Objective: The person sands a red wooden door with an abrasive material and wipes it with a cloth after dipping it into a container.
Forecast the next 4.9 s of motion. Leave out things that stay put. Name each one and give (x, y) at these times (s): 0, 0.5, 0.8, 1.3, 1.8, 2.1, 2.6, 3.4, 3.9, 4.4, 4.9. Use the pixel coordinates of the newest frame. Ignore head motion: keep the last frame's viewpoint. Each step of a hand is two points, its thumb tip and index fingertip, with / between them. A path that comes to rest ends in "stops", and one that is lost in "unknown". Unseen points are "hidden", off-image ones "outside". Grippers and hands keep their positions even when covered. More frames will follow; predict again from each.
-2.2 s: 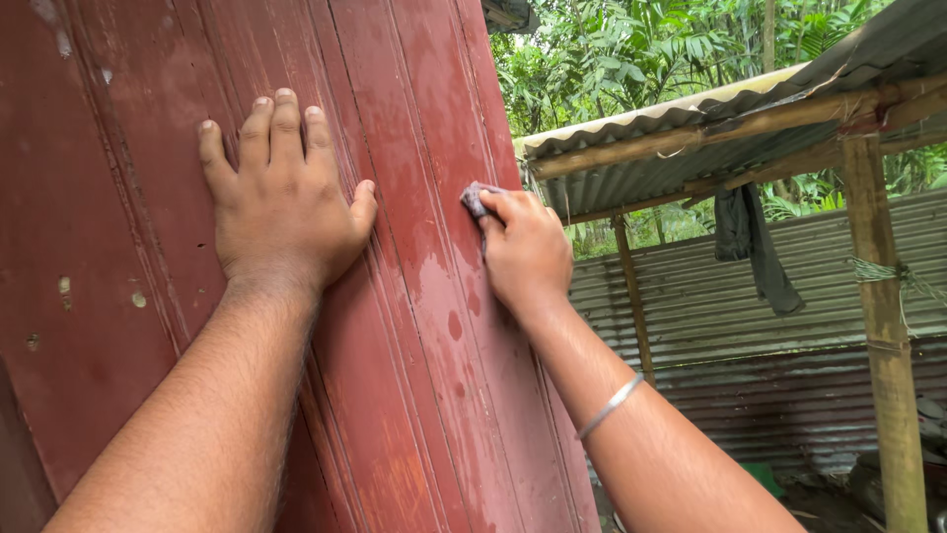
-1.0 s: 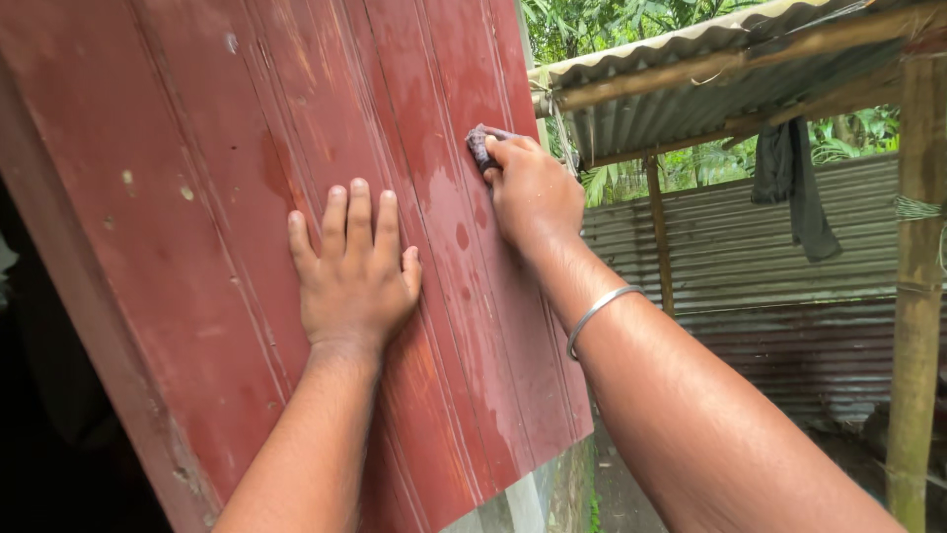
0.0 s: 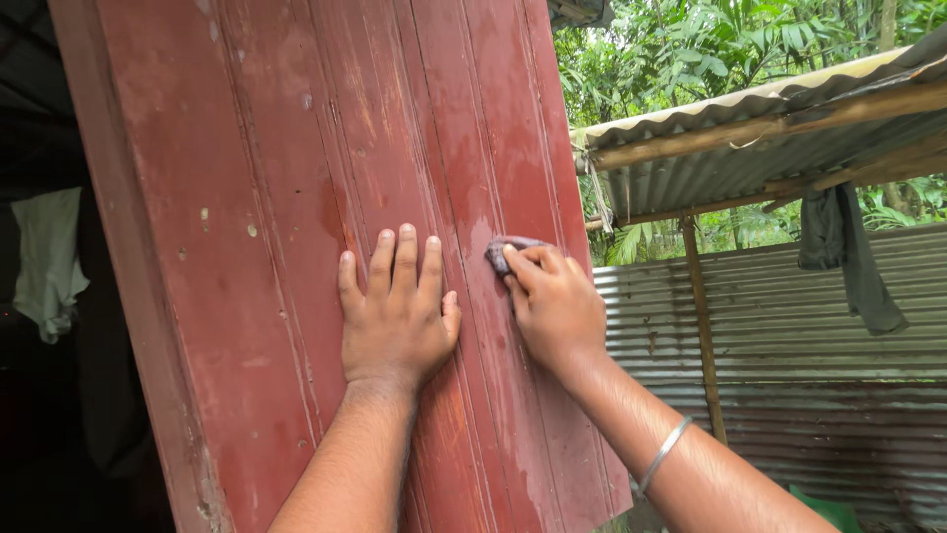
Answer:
small purple cloth: (505, 253) (492, 204) (486, 242) (473, 265) (437, 181) (456, 239) (483, 242) (517, 277) (505, 245) (514, 289) (505, 305)
right hand: (510, 280)/(507, 253) (498, 230)/(493, 204) (495, 267)/(482, 242) (488, 297)/(469, 265) (453, 203)/(440, 178) (461, 269)/(457, 241) (492, 264)/(489, 241) (526, 301)/(522, 277) (513, 264)/(511, 251) (516, 315)/(513, 291) (512, 335)/(508, 309)

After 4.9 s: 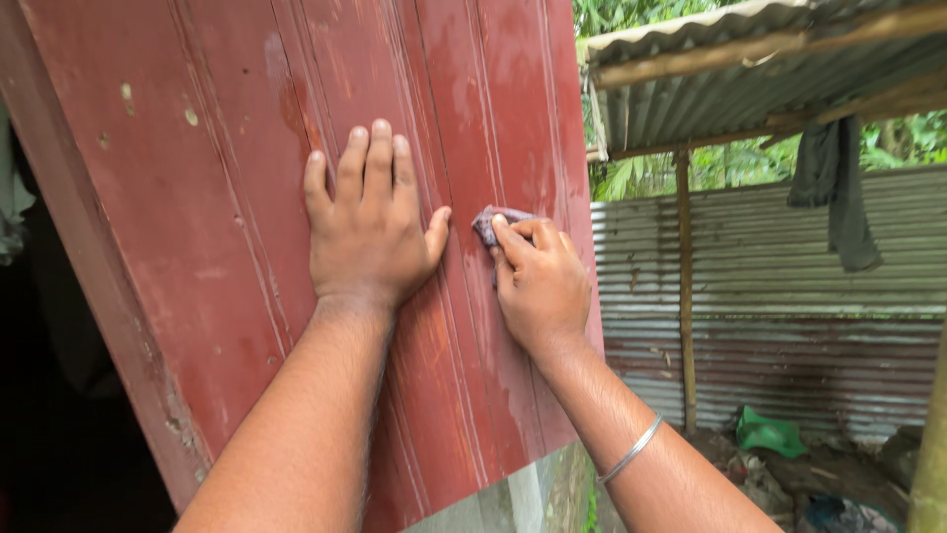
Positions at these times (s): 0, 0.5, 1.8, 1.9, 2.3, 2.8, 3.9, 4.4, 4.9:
small purple cloth: (491, 224) (477, 244) (520, 259) (533, 221) (548, 246) (556, 166) (586, 292) (583, 276) (573, 261)
left hand: (441, 213)/(394, 139) (438, 211)/(391, 136) (468, 250)/(473, 197) (466, 254)/(474, 196) (470, 256)/(473, 187) (473, 252)/(475, 188) (479, 258)/(476, 188) (480, 252)/(477, 184) (485, 251)/(481, 183)
right hand: (498, 256)/(494, 229) (486, 269)/(477, 243) (525, 279)/(527, 256) (537, 243)/(541, 220) (553, 268)/(554, 245) (561, 185)/(564, 167) (588, 312)/(592, 288) (581, 299)/(583, 282) (578, 284)/(579, 260)

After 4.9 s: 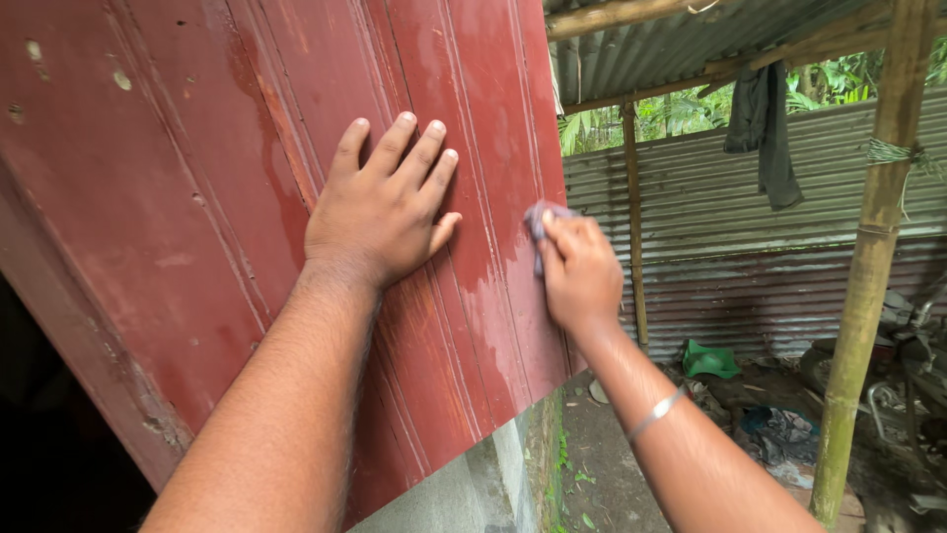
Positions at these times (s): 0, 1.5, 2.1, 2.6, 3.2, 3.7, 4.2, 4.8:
small purple cloth: (539, 222) (509, 293) (497, 258) (507, 306) (488, 336) (465, 311) (446, 285) (458, 305)
left hand: (454, 216)/(445, 147) (454, 215)/(446, 149) (454, 216)/(445, 150) (440, 206)/(439, 154) (420, 283)/(425, 226) (419, 291)/(423, 231) (415, 283)/(417, 231) (438, 300)/(442, 255)
right hand: (545, 244)/(545, 221) (514, 313)/(511, 292) (506, 285)/(499, 262) (515, 338)/(506, 309) (490, 361)/(493, 330) (472, 337)/(470, 305) (461, 317)/(453, 282) (463, 331)/(465, 294)

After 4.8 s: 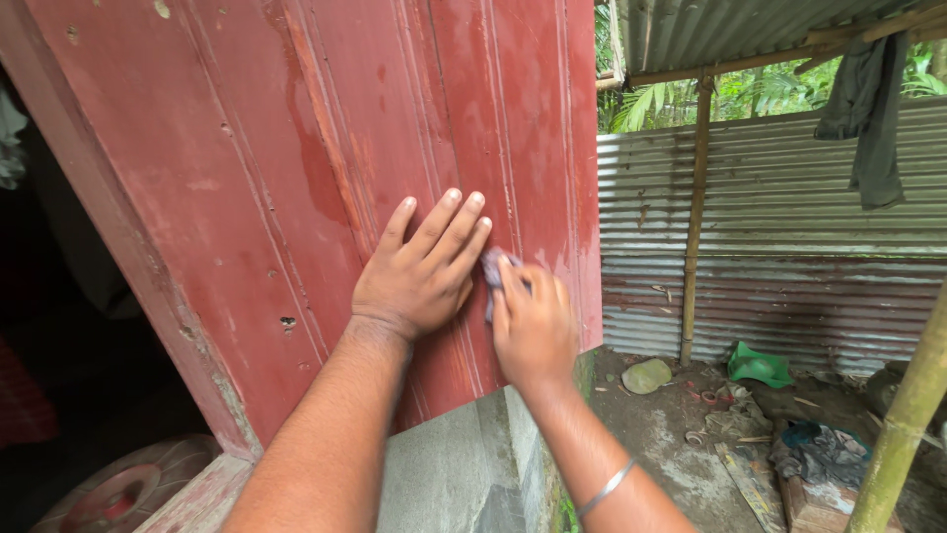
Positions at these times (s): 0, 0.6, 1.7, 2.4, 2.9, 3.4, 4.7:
small purple cloth: (494, 269) (502, 294) (513, 226) (531, 302) (531, 285) (549, 293) (569, 243)
left hand: (475, 263)/(482, 218) (475, 284)/(488, 238) (475, 285)/(488, 239) (470, 284)/(483, 240) (470, 283)/(483, 239) (468, 281)/(481, 239) (468, 284)/(477, 243)
right hand: (497, 296)/(502, 260) (511, 295)/(515, 271) (515, 201)/(496, 192) (542, 295)/(537, 280) (537, 292)/(541, 265) (551, 294)/(562, 272) (576, 215)/(565, 226)

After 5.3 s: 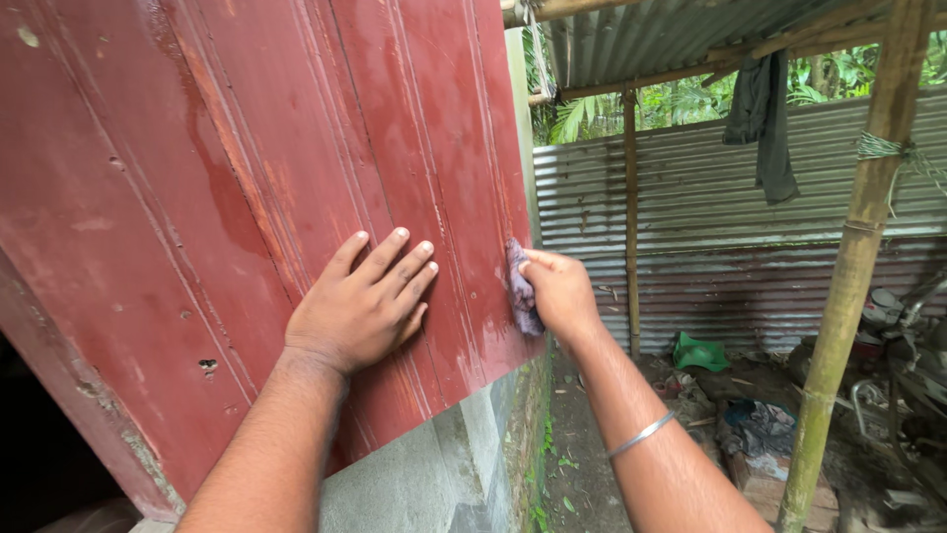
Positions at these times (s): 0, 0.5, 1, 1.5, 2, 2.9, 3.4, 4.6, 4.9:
small purple cloth: (519, 287) (524, 246) (527, 238) (531, 319) (518, 307) (512, 281) (530, 326) (450, 362) (510, 323)
right hand: (523, 266)/(508, 257) (530, 248)/(530, 226) (534, 246)/(534, 220) (536, 329)/(535, 307) (523, 323)/(522, 294) (522, 259)/(513, 241) (534, 300)/(520, 296) (451, 378)/(455, 351) (512, 325)/(516, 301)

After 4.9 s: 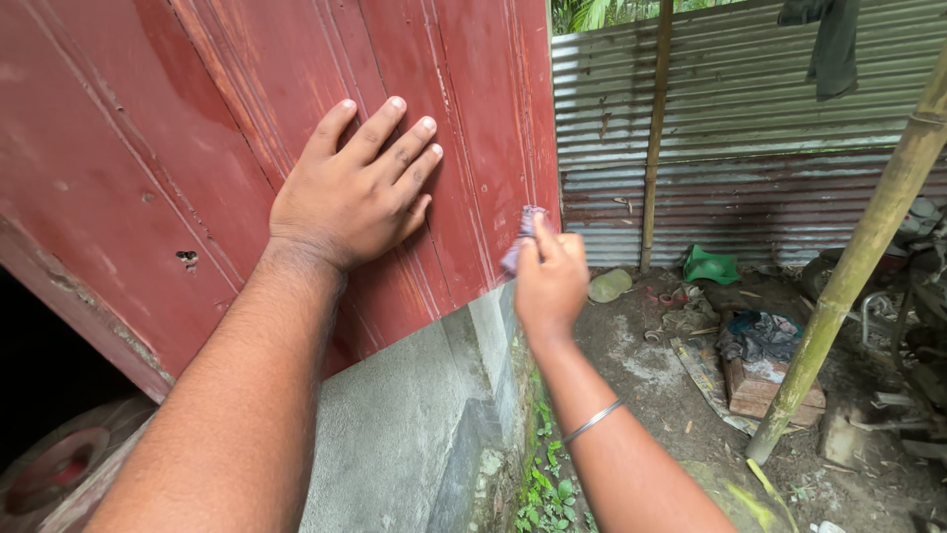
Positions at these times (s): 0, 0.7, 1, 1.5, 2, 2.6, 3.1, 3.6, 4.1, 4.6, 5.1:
small purple cloth: (524, 237) (500, 257) (464, 248) (495, 327) (493, 296) (480, 300) (480, 298) (512, 236) (527, 226) (555, 221) (560, 251)
left hand: (423, 194)/(431, 143) (426, 197)/(434, 146) (424, 198)/(435, 146) (423, 195)/(434, 143) (425, 196)/(435, 144) (421, 189)/(433, 139) (420, 186)/(432, 135) (429, 243)/(455, 193) (426, 242)/(453, 195) (421, 240)/(450, 193) (420, 237)/(446, 189)
right hand: (525, 239)/(532, 212) (503, 265)/(510, 237) (478, 234)/(482, 209) (498, 294)/(492, 278) (504, 272)/(502, 251) (485, 308)/(487, 282) (489, 302)/(494, 274) (519, 240)/(531, 211) (534, 234)/(543, 202) (553, 244)/(555, 214) (560, 256)/(564, 231)

